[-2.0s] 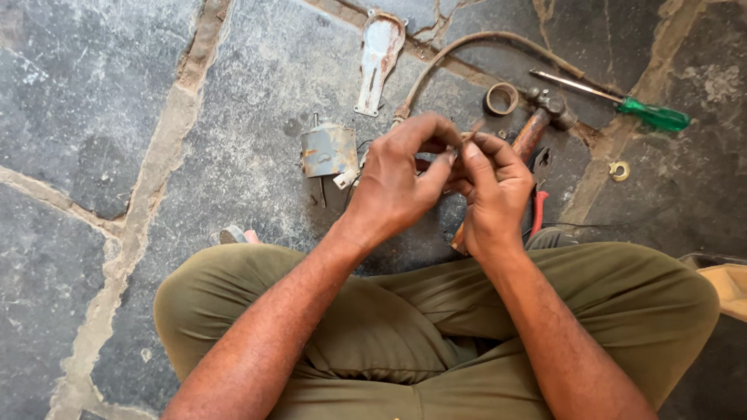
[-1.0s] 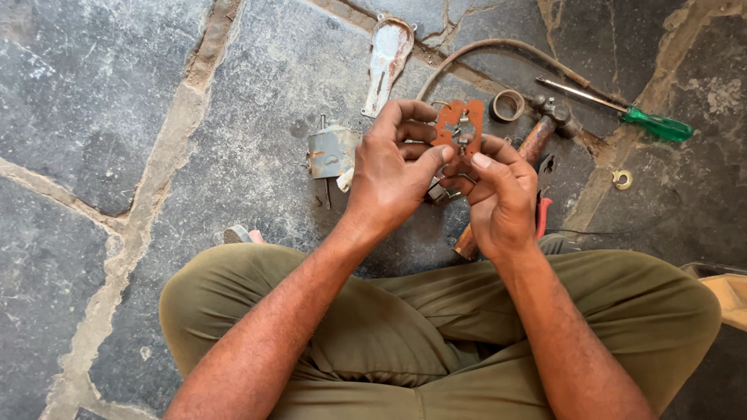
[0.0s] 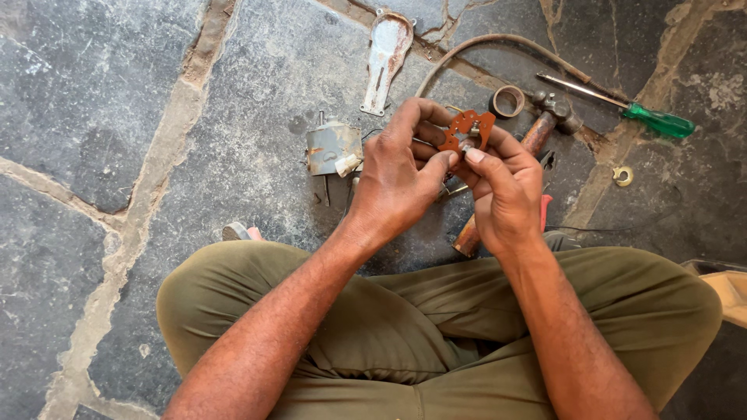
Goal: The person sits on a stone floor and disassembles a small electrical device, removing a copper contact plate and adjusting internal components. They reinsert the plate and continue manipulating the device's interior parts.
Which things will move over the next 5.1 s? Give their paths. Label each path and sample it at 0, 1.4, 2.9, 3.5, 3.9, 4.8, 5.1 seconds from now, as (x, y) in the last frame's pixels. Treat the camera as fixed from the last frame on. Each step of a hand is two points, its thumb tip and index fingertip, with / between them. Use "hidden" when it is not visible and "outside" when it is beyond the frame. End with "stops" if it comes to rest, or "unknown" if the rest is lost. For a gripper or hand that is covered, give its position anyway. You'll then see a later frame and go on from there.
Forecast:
orange-brown contact plate: (466, 135) (462, 137) (459, 137) (451, 139) (454, 139) (449, 128) (449, 123)
left hand: (451, 153)/(444, 119) (446, 149)/(431, 118) (441, 147)/(431, 121) (433, 149)/(423, 125) (438, 148)/(428, 122) (433, 139)/(428, 124) (439, 148)/(445, 130)
right hand: (476, 154)/(472, 129) (475, 152)/(469, 144) (468, 145)/(456, 143) (456, 150)/(446, 150) (465, 146)/(455, 145) (459, 160)/(469, 129) (459, 155)/(472, 126)

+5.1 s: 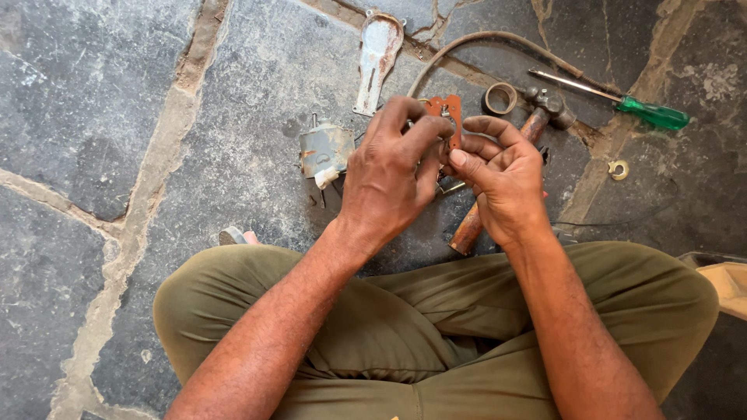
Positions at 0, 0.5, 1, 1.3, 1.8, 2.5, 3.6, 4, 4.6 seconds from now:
left hand: (436, 147)/(442, 128) (438, 147)/(439, 127) (443, 164)/(437, 136) (444, 166)/(435, 136) (448, 166)/(439, 129) (451, 158)/(440, 122) (443, 164)/(440, 133) (445, 164)/(443, 136) (450, 163)/(446, 129)
right hand: (457, 153)/(469, 124) (461, 148)/(474, 125) (466, 145)/(481, 124) (464, 147)/(476, 125) (468, 149)/(470, 118) (467, 147)/(448, 133) (464, 151)/(451, 136) (468, 148)/(453, 142) (470, 149)/(460, 139)

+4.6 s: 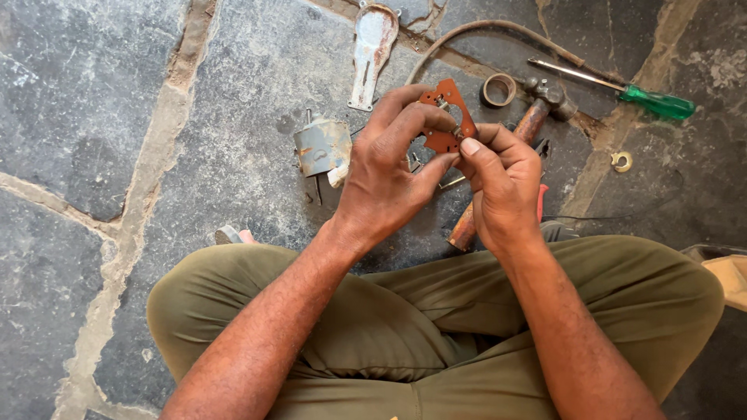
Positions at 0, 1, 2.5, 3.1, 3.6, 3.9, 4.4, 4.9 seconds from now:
orange-brown contact plate: (448, 117) (454, 120) (438, 134) (428, 141) (431, 141) (430, 142) stops
left hand: (451, 157)/(446, 123) (459, 164)/(457, 123) (436, 149)/(436, 120) (431, 147)/(429, 117) (438, 154)/(438, 118) (439, 158)/(439, 134) (439, 159)/(436, 139) (440, 160)/(433, 130)
right hand: (472, 143)/(462, 133) (473, 149)/(465, 138) (474, 148)/(471, 138) (464, 154)/(471, 132) stops

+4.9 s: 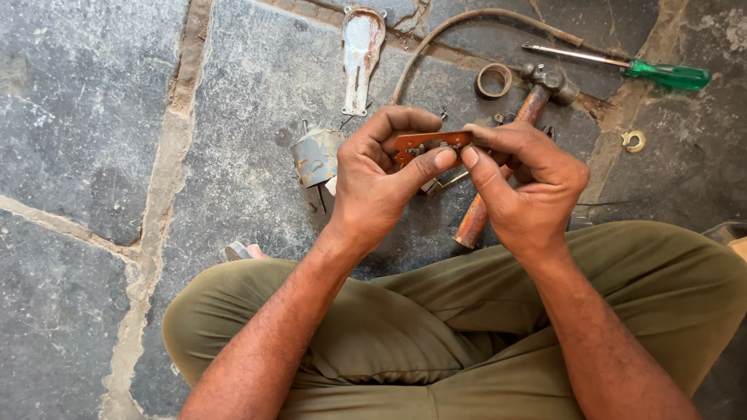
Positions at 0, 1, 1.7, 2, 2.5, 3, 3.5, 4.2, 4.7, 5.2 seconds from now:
left hand: (444, 155)/(435, 126) (451, 159)/(441, 116) (448, 160)/(442, 117) (448, 161)/(442, 119) (453, 165)/(459, 124) (446, 156)/(443, 117) (442, 152)/(436, 121) (441, 152)/(436, 121) (436, 157)/(432, 129) (439, 157)/(435, 127)
right hand: (473, 149)/(477, 132) (468, 146)/(479, 121) (469, 146)/(478, 125) (465, 146)/(478, 124) (474, 145)/(480, 126) (472, 140)/(475, 117) (468, 142)/(474, 122) stops

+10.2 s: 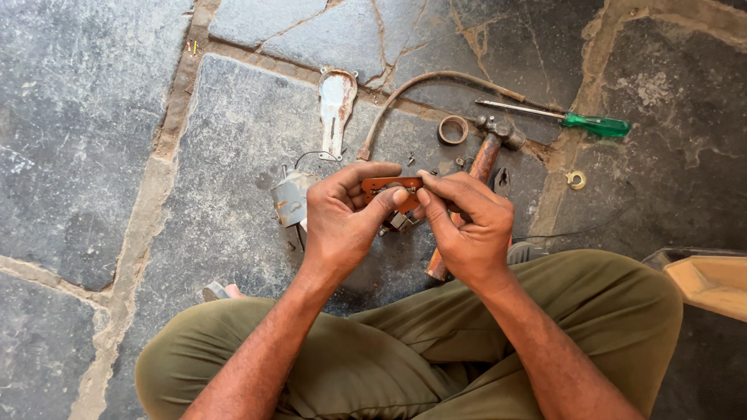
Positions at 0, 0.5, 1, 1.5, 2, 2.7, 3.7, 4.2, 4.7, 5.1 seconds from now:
orange-brown contact plate: (391, 189) (402, 173) (399, 173) (401, 178) (408, 168) (371, 186) (365, 211) stops
left hand: (400, 192)/(397, 169) (391, 173)/(386, 148) (404, 183)/(403, 157) (404, 183)/(410, 151) (400, 198)/(393, 139) (355, 205)/(352, 166) (344, 205)/(341, 198) (337, 206)/(337, 197) (334, 223)/(339, 198) (339, 226)/(337, 203)
right hand: (425, 193)/(423, 176) (433, 177)/(428, 161) (427, 189)/(431, 168) (434, 185)/(431, 171) (442, 179)/(439, 167) (396, 204)/(389, 204) (368, 243)/(373, 190) (368, 240)/(373, 185) (379, 238)/(373, 188) (387, 229)/(381, 184)

